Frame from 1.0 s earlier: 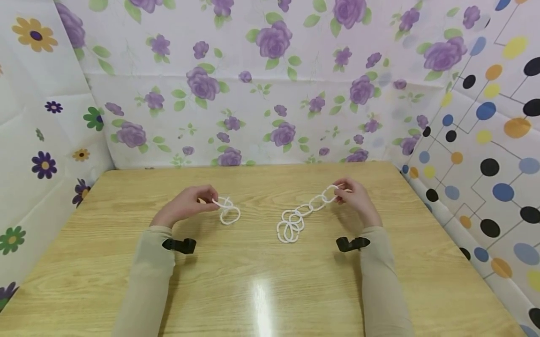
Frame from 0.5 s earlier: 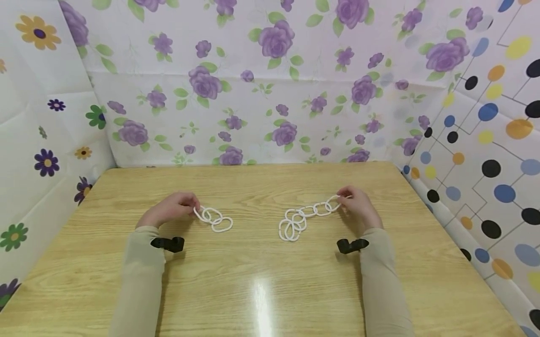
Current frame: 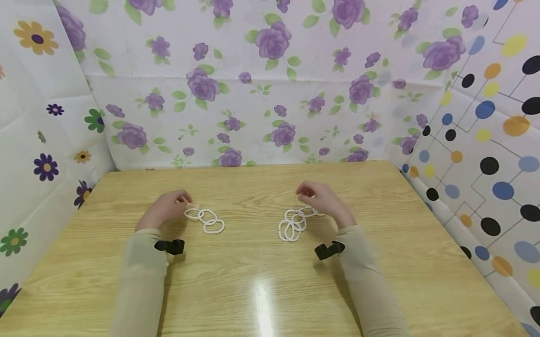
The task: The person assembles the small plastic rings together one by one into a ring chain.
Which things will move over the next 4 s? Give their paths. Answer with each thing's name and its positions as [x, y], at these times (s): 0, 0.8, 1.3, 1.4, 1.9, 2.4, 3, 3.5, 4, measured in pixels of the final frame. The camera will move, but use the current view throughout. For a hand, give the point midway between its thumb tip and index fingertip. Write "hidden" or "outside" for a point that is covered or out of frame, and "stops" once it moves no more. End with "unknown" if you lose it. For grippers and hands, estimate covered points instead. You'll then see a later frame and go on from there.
short white plastic ring chain: [206, 219] [209, 223] [226, 223] [234, 226] [245, 225] [253, 229] [250, 227] [249, 227] [233, 225]
right hand: [295, 195] [279, 222] [271, 213] [268, 212] [265, 211] [265, 212] [277, 208] [324, 201] [348, 204]

